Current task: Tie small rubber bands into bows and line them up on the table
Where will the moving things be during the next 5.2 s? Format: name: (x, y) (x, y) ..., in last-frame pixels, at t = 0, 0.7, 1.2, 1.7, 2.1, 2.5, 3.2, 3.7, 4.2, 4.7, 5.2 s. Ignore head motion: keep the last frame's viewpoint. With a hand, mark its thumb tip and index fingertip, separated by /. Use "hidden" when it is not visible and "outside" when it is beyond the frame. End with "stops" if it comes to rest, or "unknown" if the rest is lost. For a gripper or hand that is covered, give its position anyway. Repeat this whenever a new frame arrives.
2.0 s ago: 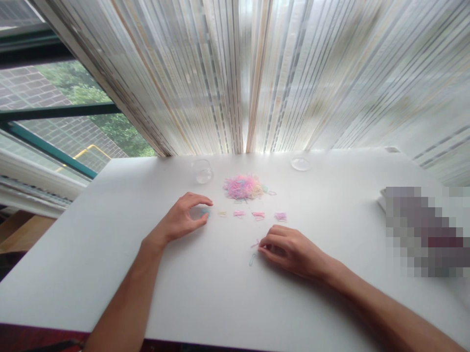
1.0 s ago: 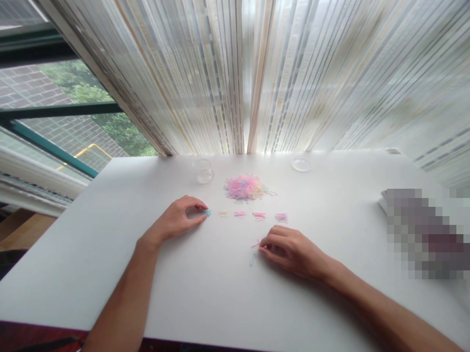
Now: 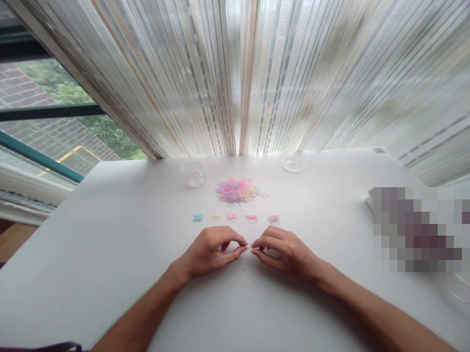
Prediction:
yellow rubber band: (248, 248) (213, 216) (215, 217) (215, 217) hidden hidden hidden hidden hidden hidden hidden
purple rubber band: hidden hidden hidden hidden (250, 246) (250, 247) (248, 247) (246, 244) (249, 245) (271, 219) (276, 222)
left hand: (241, 247)/(245, 248) (208, 218)/(208, 216) (211, 219)/(211, 218) (209, 219)/(210, 217) (235, 246)/(237, 241) (243, 249)/(244, 249) (240, 247)/(242, 247) (237, 242)/(240, 244) (239, 244)/(242, 247) (241, 249)/(242, 247) (241, 251)/(242, 250)
right hand: (255, 250)/(253, 251) (256, 249)/(252, 252) (256, 250)/(252, 253) (257, 250)/(252, 253) (262, 246)/(255, 247) (257, 252)/(257, 252) (258, 250)/(256, 253) (259, 251)/(256, 255) (258, 247)/(255, 247) (278, 222)/(275, 225) (284, 223)/(283, 226)

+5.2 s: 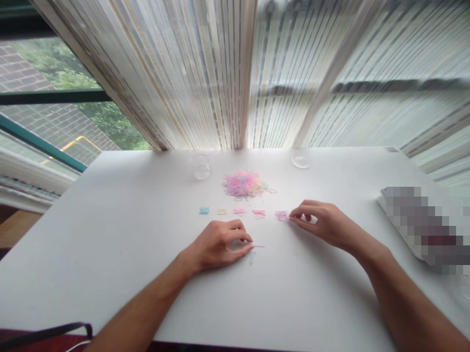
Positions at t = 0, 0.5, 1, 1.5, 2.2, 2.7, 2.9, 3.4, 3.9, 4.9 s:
light pink rubber band: (258, 246) (258, 246) (258, 246) (259, 245) (260, 243) (259, 242) (249, 230) (240, 212) stops
blue rubber band: (252, 259) (252, 259) (252, 259) (252, 259) (252, 259) (252, 259) (252, 259) (252, 259) (252, 260) (260, 241)
left hand: (249, 245)/(250, 245) (248, 244)/(249, 248) (247, 247)/(251, 245) (251, 246)/(251, 248) (249, 244)/(254, 241) (248, 242)/(253, 244) (241, 230)/(244, 232) (232, 214)/(235, 213) (232, 214)/(235, 213) (252, 246)/(255, 240)
right hand: (294, 219)/(292, 223) (292, 221)/(290, 224) (296, 221)/(292, 224) (268, 248)/(265, 251) (269, 240)/(266, 245) (268, 241)/(265, 246) (268, 240)/(265, 242) (261, 258)/(253, 254) (260, 259)/(253, 258) (267, 240)/(264, 243)

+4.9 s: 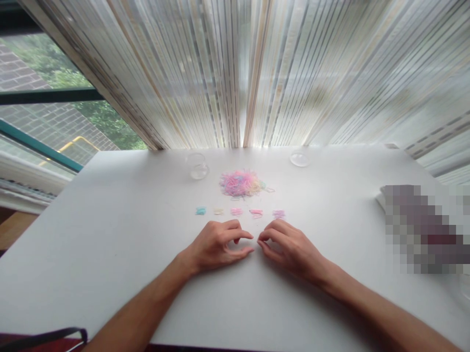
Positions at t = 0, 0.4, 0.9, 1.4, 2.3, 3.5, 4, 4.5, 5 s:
blue rubber band: (257, 242) (254, 240) (254, 239) (249, 235) (199, 212) (198, 217) stops
left hand: (249, 246)/(252, 240) (246, 241)/(250, 240) (244, 239)/(250, 239) (237, 234)/(243, 235) (195, 215)/(193, 214) (194, 217)/(193, 218) stops
right hand: (264, 240)/(261, 244) (261, 244)/(258, 243) (263, 241)/(260, 243) (262, 242)/(260, 242) (261, 248)/(257, 251) (259, 241)/(256, 245) (258, 233)/(255, 239) stops

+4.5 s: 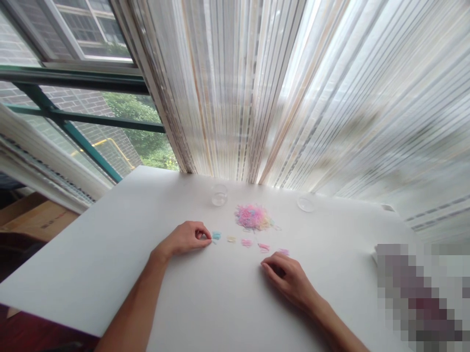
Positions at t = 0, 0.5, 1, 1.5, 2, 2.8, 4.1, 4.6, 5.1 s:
left hand: (209, 242)/(208, 243) (209, 240)/(208, 242) (210, 239)/(209, 241) (209, 242)/(209, 242) (208, 240)/(209, 241) (208, 237)/(210, 238) (223, 220)/(222, 224) (247, 215)/(249, 210) (241, 211)/(248, 205)
right hand: (266, 264)/(263, 270) (266, 263)/(263, 269) (266, 264)/(262, 270) (265, 264)/(262, 270) (265, 263)/(262, 270) (265, 264)/(262, 269) (266, 265)/(264, 270) (285, 245)/(282, 247) (265, 204)/(258, 202)

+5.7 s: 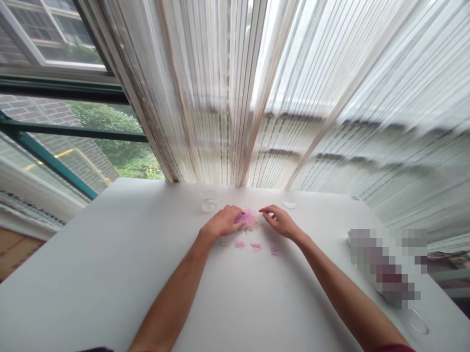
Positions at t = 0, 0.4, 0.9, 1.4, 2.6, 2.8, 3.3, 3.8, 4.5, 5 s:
small bunch of pastel rubber bands: hidden hidden hidden (248, 225) (244, 216) (245, 216) (249, 248) (247, 280) (248, 284) (249, 284)
left hand: (243, 222)/(245, 215) (240, 217)/(245, 216) (245, 229)/(248, 222) (245, 229)/(251, 228) (242, 217)/(245, 218) (244, 217)/(246, 217) (248, 250)/(250, 252) (244, 281)/(248, 274) (242, 286)/(246, 286) (243, 285)/(246, 285)
right hand: (264, 214)/(258, 213) (279, 226)/(274, 225) (279, 227)/(274, 226) (279, 228)/(274, 227) (279, 228)/(274, 227) (279, 228)/(274, 227) (281, 229)/(275, 227) (265, 281)/(256, 277) (255, 286)/(251, 288) (259, 285)/(254, 285)

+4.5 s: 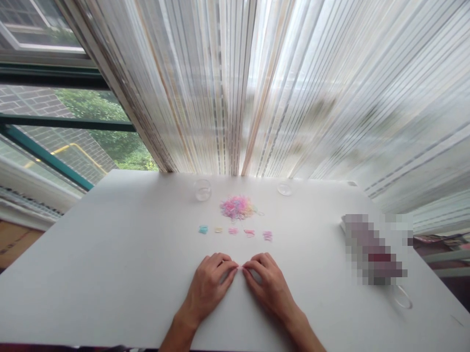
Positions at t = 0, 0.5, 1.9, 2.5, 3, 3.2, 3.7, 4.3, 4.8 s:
bright pink rubber band: hidden hidden (239, 268) (244, 241) (250, 232) stops
left hand: (233, 268)/(238, 269) (234, 268)/(238, 268) (233, 271)/(236, 274) (241, 243)/(243, 244) (243, 234)/(247, 234) (243, 235)/(247, 234) (244, 235)/(247, 233) (246, 235)/(247, 234) (235, 271)/(236, 262)
right hand: (247, 269)/(243, 270) (250, 268)/(245, 267) (249, 269)/(245, 270) (261, 260)/(256, 257) (263, 258)/(257, 258) (263, 258)/(257, 257) (262, 258)/(256, 257) (262, 259)/(256, 258) (249, 268)/(246, 264)

